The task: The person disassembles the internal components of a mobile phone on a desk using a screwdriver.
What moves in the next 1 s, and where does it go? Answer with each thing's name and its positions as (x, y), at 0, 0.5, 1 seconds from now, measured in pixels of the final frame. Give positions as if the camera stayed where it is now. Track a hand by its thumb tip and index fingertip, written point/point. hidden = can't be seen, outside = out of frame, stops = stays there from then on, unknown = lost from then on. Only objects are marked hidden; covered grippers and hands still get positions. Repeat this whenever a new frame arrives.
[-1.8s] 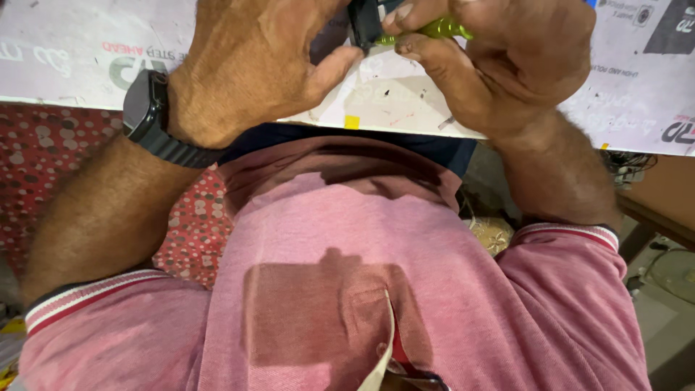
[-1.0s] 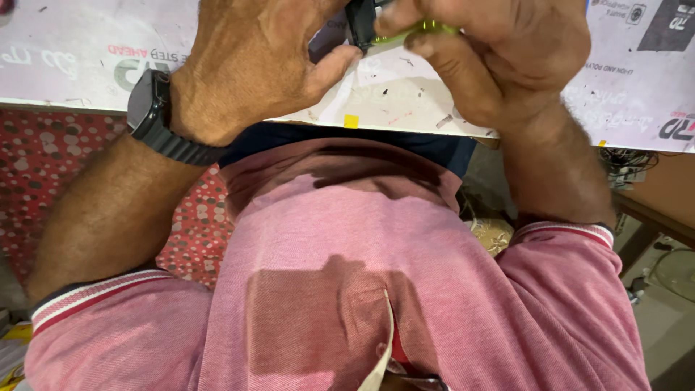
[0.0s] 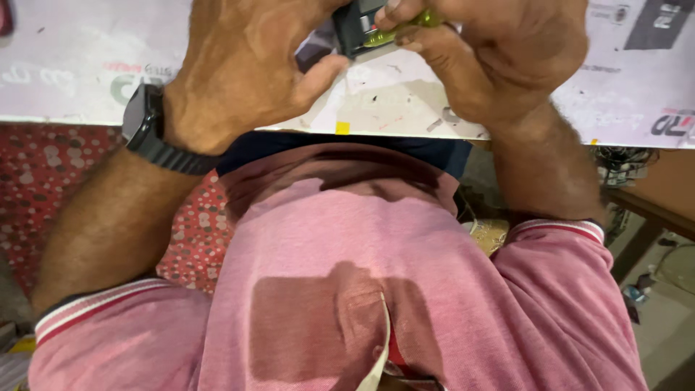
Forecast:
black mobile phone: (365, 20) (395, 12) (394, 11)
yellow-green screwdriver: (413, 24) (467, 15) (462, 10)
right hand: (409, 25)/(415, 12) (462, 1)/(485, 16) (467, 12)/(500, 29)

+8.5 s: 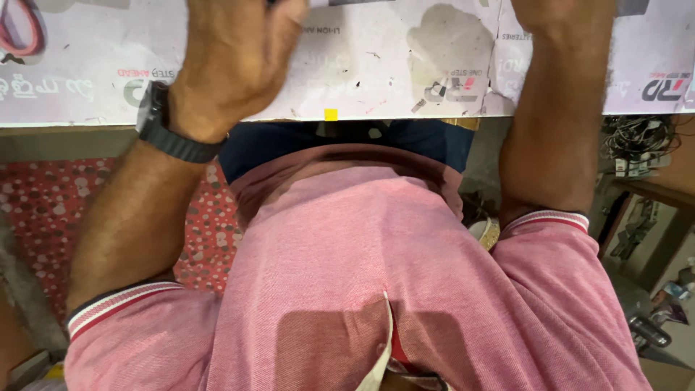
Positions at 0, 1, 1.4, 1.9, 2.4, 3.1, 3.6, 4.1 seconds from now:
black mobile phone: hidden (361, 23) (363, 25) (360, 27) (364, 26) (364, 10) outside (362, 10)
yellow-green screwdriver: hidden (452, 3) (455, 19) (464, 16) (485, 8) outside outside outside
right hand: (429, 40)/(450, 31) (412, 51)/(442, 14) (422, 57)/(434, 7) (425, 52)/(463, 28) (426, 47)/outside (436, 30)/(483, 20) (451, 15)/outside (437, 21)/outside

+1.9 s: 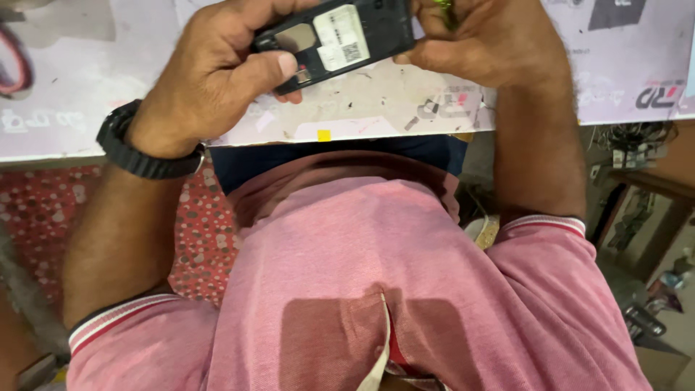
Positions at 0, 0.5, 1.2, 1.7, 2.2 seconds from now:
black mobile phone: (336, 40) (338, 40) (339, 23) (348, 12) (336, 24)
yellow-green screwdriver: (448, 15) (468, 7) outside outside outside
left hand: (290, 62)/(320, 15) (278, 58)/(313, 27) (275, 74)/(285, 52) (260, 56)/(255, 66) (267, 40)/(285, 36)
right hand: (405, 60)/(442, 36) (404, 58)/outside (414, 39)/(460, 28) (429, 22)/(463, 6) (415, 29)/outside

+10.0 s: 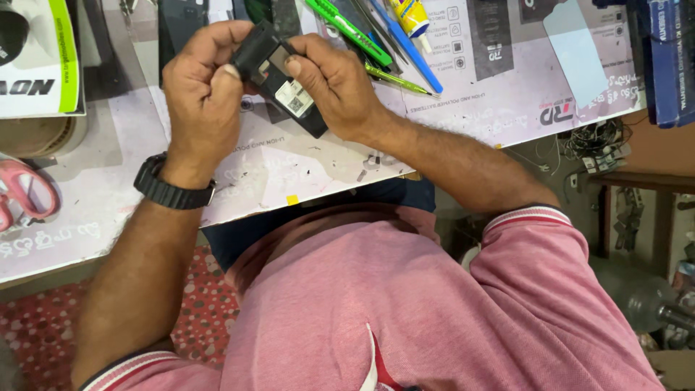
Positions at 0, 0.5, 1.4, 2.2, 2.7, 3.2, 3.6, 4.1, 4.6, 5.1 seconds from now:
black mobile phone: (282, 81) (285, 89) (287, 88) (288, 86) (283, 89) (285, 66) (300, 90) (305, 105) (300, 105) (298, 102)
left hand: (231, 67)/(255, 40) (241, 65)/(258, 83) (246, 68)/(263, 80) (263, 81)/(265, 86) (261, 86)/(274, 72) (237, 66)/(242, 74) (267, 97)/(266, 87) (264, 84)/(274, 71) (263, 84)/(271, 75) (259, 80)/(265, 80)
right hand: (274, 53)/(264, 41) (271, 57)/(272, 65) (276, 54)/(277, 67) (275, 51)/(274, 56) (282, 63)/(276, 56) (299, 70)/(308, 55) (318, 71)/(316, 51) (295, 80)/(286, 74) (273, 82)/(273, 78) (280, 81)/(275, 78)

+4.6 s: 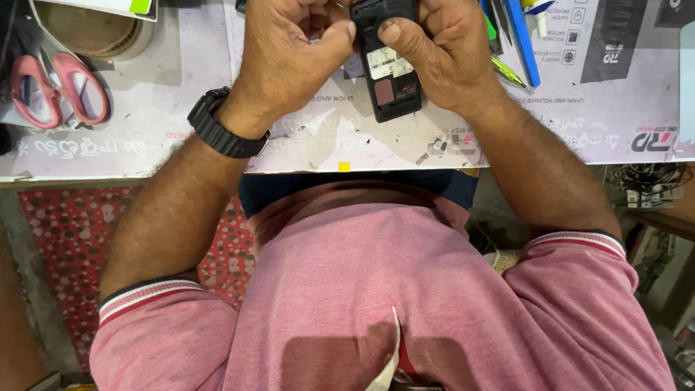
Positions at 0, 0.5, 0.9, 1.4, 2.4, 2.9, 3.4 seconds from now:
left hand: (350, 23)/(364, 13) (345, 16)/(353, 18) (344, 25)/(364, 23) (333, 28)/(347, 34) (337, 32)/(350, 46) (337, 32)/(341, 53) (344, 28)/(350, 39)
right hand: (373, 21)/(368, 18) (376, 23)/(367, 17) (381, 14)/(370, 12) (375, 18)/(378, 27) (383, 33)/(373, 32) (387, 36)/(376, 37) (391, 13)/(390, 43)

